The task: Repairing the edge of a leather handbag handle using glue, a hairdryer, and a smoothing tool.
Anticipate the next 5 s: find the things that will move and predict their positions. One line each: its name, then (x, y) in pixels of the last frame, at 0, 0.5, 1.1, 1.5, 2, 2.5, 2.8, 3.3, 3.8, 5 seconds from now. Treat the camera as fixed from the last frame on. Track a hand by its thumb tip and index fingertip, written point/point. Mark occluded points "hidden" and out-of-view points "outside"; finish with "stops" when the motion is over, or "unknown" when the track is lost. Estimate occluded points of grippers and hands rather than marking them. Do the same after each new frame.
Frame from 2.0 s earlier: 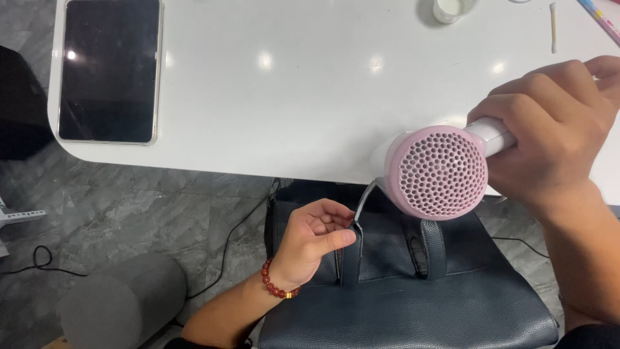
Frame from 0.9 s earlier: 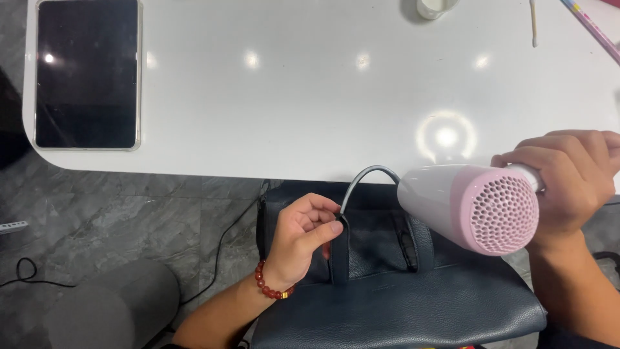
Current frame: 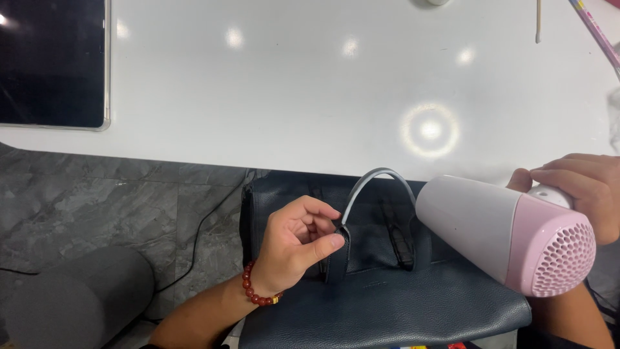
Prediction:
pink and white hairdryer: (509, 233) (506, 258) (509, 291) (496, 293) (495, 280) (489, 261) (454, 274) (445, 203) (407, 229) (388, 213)
dark navy leather handbag: (373, 268) (371, 265) (369, 258) (371, 258) (370, 259) (365, 265) (362, 267) (372, 271) (367, 277) (383, 278)
left hand: (339, 239)/(337, 217) (338, 239)/(335, 216) (339, 250)/(335, 228) (339, 256)/(336, 234) (342, 261)/(339, 240) (345, 257)/(341, 233) (345, 254)/(343, 229) (340, 236)/(336, 211) (338, 232)/(335, 210) (330, 219)/(336, 209)
right hand: (514, 171)/(539, 179) (515, 186)/(538, 195) (543, 208)/(569, 217) (553, 219)/(575, 228) (534, 207)/(561, 210) (513, 172)/(543, 170) (483, 182)/(511, 189) (455, 160)/(492, 147) (412, 183)/(450, 165) (396, 158)/(445, 152)

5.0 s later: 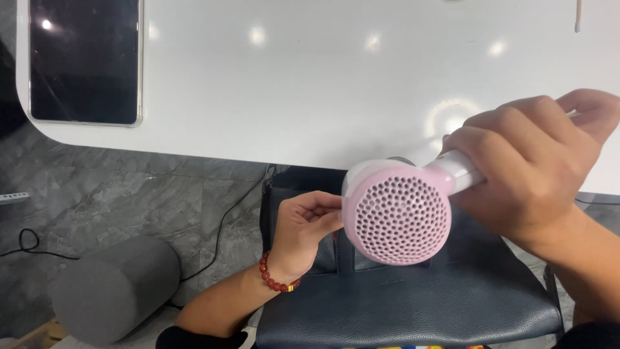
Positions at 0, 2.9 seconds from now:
pink and white hairdryer: (402, 206) (479, 186)
left hand: (345, 213)/(351, 203) (354, 239)/(348, 219)
right hand: (412, 152)/(462, 147) (483, 148)/(524, 124)

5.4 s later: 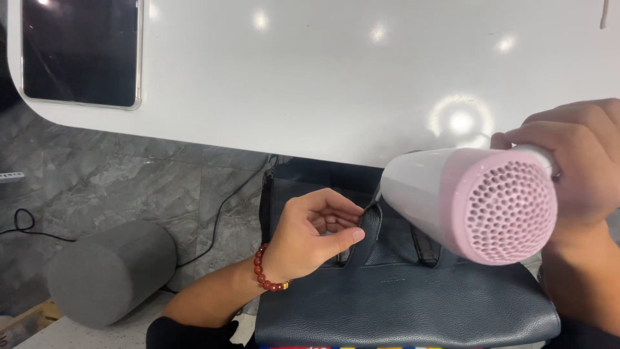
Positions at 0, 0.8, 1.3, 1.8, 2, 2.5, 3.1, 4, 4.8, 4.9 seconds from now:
pink and white hairdryer: (473, 202) (429, 194) (456, 191) (451, 173) (439, 181) (449, 168) (507, 205) (510, 204) (514, 212) (512, 215)
dark navy leather handbag: (395, 267) (398, 268) (405, 270) (402, 271) (402, 270) (403, 270) (405, 269) (406, 271) (408, 266) (406, 264)
left hand: (359, 234)/(359, 213) (356, 226)/(349, 206) (361, 221)/(353, 204) (363, 210)/(350, 201) (363, 210)/(349, 202) (361, 211)/(347, 202) (356, 210)/(344, 204) (353, 207)/(345, 203) stops
right hand: (478, 138)/(518, 131) (446, 148)/(491, 146) (475, 142)/(521, 144) (466, 134)/(517, 132) (456, 143)/(504, 139) (466, 134)/(515, 128) (535, 161)/(575, 157) (537, 156)/(578, 158) (545, 159)/(579, 162) (543, 160)/(575, 165)

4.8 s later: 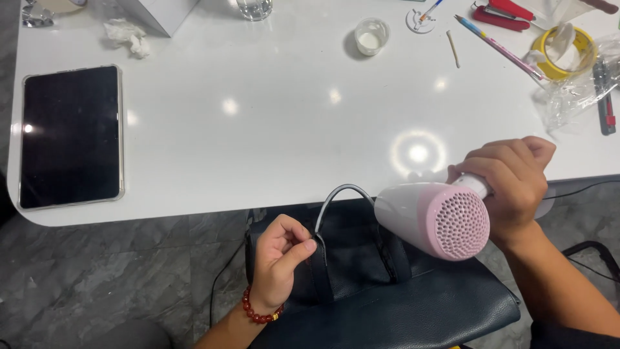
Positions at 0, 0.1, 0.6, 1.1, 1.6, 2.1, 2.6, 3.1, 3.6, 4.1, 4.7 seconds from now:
pink and white hairdryer: (436, 217) (436, 220) (459, 242) (462, 280) (457, 270) (461, 260) (446, 244) (440, 230) (418, 244) (396, 259) (388, 250)
dark navy leather handbag: (370, 286) (368, 285) (356, 280) (339, 268) (338, 265) (337, 266) (336, 269) (334, 271) (337, 272) (331, 275) (340, 276)
left hand: (311, 242)/(304, 241) (310, 241)/(303, 240) (310, 249)/(299, 247) (313, 260)/(300, 258) (317, 267)/(303, 264) (318, 270)/(304, 268) (320, 271)/(306, 273) (320, 259)/(303, 263) (316, 249)/(299, 255) (314, 247)/(298, 251) (317, 244)/(302, 241)
right hand: (444, 171)/(464, 168) (443, 172)/(463, 171) (455, 176)/(470, 177) (474, 205)/(495, 210) (474, 196)/(491, 197) (475, 181)/(488, 180) (437, 179)/(450, 178) (424, 175)/(440, 172) unknown

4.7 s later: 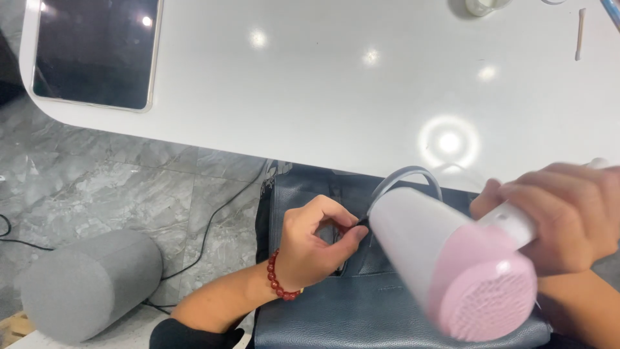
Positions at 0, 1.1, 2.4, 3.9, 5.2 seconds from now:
pink and white hairdryer: (455, 262) (479, 230) (446, 191) (438, 168) (464, 159)
dark navy leather handbag: (383, 271) (394, 274) (394, 274) (396, 274) (399, 277)
left hand: (363, 228)/(348, 222) (344, 209)/(351, 211) (344, 213)/(351, 214) (334, 192)/(345, 212) (354, 221)/(340, 221)
right hand: (488, 185)/(509, 188) (496, 173)/(528, 174) (460, 154)/(491, 150) (450, 136)/(495, 135) (481, 128)/(519, 125)

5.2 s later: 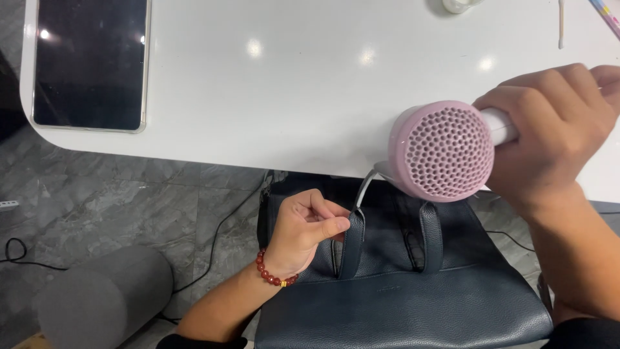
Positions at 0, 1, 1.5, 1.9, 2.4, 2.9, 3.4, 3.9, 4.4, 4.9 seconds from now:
pink and white hairdryer: (442, 149) (441, 190) (506, 184) (535, 271) (527, 290) (520, 281) (530, 278) (524, 280) (513, 276) (513, 272)
dark navy leather handbag: (391, 271) (394, 273) (391, 270) (384, 264) (381, 264) stops
left hand: (344, 220)/(330, 221) (342, 227)/(328, 222) (343, 231)/(327, 221) (345, 240)/(327, 225) (347, 252)/(351, 224) (348, 253)/(353, 232) (347, 250)/(352, 230) (347, 250)/(352, 230) (346, 246)/(352, 228) (344, 237)/(351, 220)
right hand: (455, 118)/(490, 112) (447, 148)/(493, 118) (498, 157)/(538, 134) (538, 198)/(565, 191) (541, 216)/(570, 220) (535, 208)/(561, 211) (540, 228)/(574, 194) (533, 225)/(574, 201) (516, 220)/(550, 213) (524, 200)/(564, 193)

